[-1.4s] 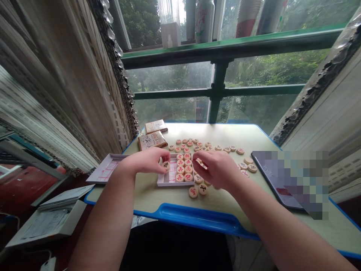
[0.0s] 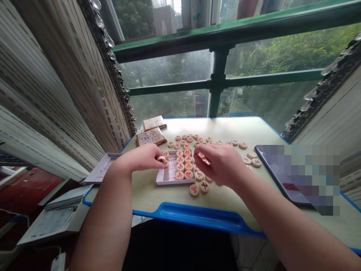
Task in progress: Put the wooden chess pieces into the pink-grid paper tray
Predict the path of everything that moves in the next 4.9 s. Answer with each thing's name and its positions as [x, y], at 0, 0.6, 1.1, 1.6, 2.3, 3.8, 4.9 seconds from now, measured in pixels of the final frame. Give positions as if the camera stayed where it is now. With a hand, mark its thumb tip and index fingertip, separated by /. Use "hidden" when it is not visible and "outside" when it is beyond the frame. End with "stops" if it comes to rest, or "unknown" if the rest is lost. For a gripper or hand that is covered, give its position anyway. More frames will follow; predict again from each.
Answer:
round wooden chess piece with black character: [162, 160] [177, 171] hidden hidden hidden hidden hidden
left hand: [167, 166]/[157, 167] [182, 181]/[171, 180] [169, 145]/[168, 146] [172, 147]/[174, 149] [173, 149]/[175, 151] [172, 149]/[175, 151] [171, 141]/[168, 147]
right hand: [197, 154]/[199, 157] [180, 174]/[181, 174] [216, 137]/[218, 140] [222, 144]/[227, 149] [220, 147]/[218, 148] [212, 152]/[211, 150] [208, 149]/[212, 147]

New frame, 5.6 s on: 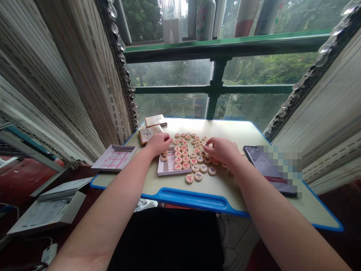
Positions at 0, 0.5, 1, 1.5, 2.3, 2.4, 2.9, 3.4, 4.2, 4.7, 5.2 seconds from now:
round wooden chess piece with dark character: hidden hidden hidden hidden hidden hidden hidden [199, 148] [186, 153] [173, 147] [164, 154]
left hand: [173, 139]/[169, 144] [173, 139]/[169, 145] [173, 139]/[169, 144] [173, 140]/[168, 145] [173, 140]/[168, 145] [173, 140]/[168, 145] [173, 139]/[167, 145] [172, 136]/[167, 142] [186, 152]/[183, 155] [174, 148]/[173, 147] [163, 152]/[161, 153]
right hand: [203, 146]/[207, 145] [201, 146]/[205, 145] [201, 148]/[204, 146] [201, 148]/[204, 147] [200, 149]/[203, 148] [200, 149]/[203, 148] [200, 150]/[203, 148] [197, 150]/[200, 147] [184, 156]/[186, 150] [193, 148]/[192, 145] [194, 148]/[194, 151]

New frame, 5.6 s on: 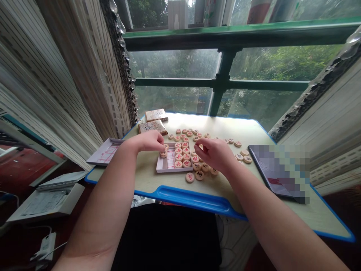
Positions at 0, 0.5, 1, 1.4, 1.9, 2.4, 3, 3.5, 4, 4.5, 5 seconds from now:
left hand: [162, 150]/[159, 151] [165, 149]/[165, 145] [165, 157]/[167, 152] [164, 148]/[168, 145] [164, 148]/[165, 146] [164, 148]/[163, 145] [166, 137]/[162, 139] [168, 126]/[164, 134] [168, 125]/[165, 135] [165, 133]/[161, 139] [169, 136]/[164, 139]
right hand: [196, 145]/[196, 149] [196, 146]/[196, 150] [196, 145]/[196, 149] [197, 146]/[197, 150] [196, 146]/[197, 150] [197, 146]/[197, 150] [197, 146]/[198, 149] [203, 146]/[203, 149] [195, 162]/[200, 162] stops

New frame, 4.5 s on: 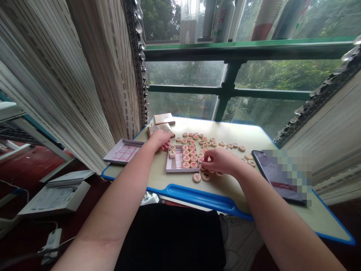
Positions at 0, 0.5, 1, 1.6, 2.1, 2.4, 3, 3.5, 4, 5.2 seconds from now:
round wooden chess piece with dark character: hidden [204, 161] [201, 156] [192, 154] [175, 157] [172, 161] stops
left hand: [173, 136]/[170, 141] [177, 139]/[172, 141] [183, 138]/[174, 142] [191, 155]/[190, 155] [174, 160]/[171, 158] [172, 162]/[169, 160] [173, 162]/[170, 160] [173, 163]/[167, 157] [174, 164]/[166, 153] [175, 158]/[178, 154]
right hand: [203, 163]/[208, 165] [205, 165]/[207, 164] [199, 159]/[201, 158] [192, 158]/[193, 154] [198, 151]/[197, 151] [198, 151]/[197, 151] [197, 153]/[199, 157] [197, 151]/[201, 157] [201, 148]/[204, 154] [203, 146]/[204, 152]

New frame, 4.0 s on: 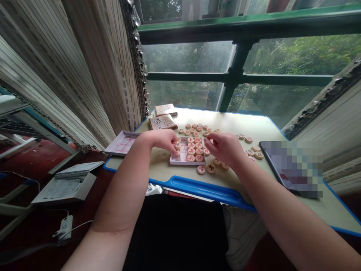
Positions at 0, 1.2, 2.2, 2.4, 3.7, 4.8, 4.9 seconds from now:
left hand: [177, 156]/[169, 145] [178, 150]/[181, 146] [179, 149]/[179, 145] [181, 145]/[179, 143] [186, 128]/[178, 132] stops
right hand: [206, 139]/[209, 146] [208, 137]/[209, 144] [208, 138]/[210, 145] [209, 137]/[210, 143] [214, 153]/[211, 149] stops

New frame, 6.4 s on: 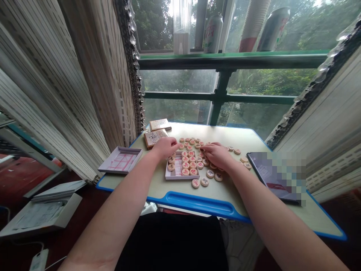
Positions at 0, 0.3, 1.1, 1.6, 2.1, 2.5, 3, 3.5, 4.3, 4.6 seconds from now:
left hand: [181, 144]/[175, 149] [181, 144]/[175, 149] [181, 144]/[174, 148] [180, 144]/[173, 149] [179, 144]/[173, 149] [178, 144]/[173, 149] [178, 145]/[172, 150] [179, 147]/[173, 151] [172, 144]/[173, 146] [172, 145]/[176, 146]
right hand: [207, 150]/[201, 148] [205, 151]/[201, 148] [204, 152]/[202, 151] [204, 150]/[204, 153] [204, 153]/[203, 153] [205, 153]/[204, 153] [206, 152]/[206, 154] [229, 145]/[224, 140] [242, 150]/[236, 141] [243, 150]/[238, 143]

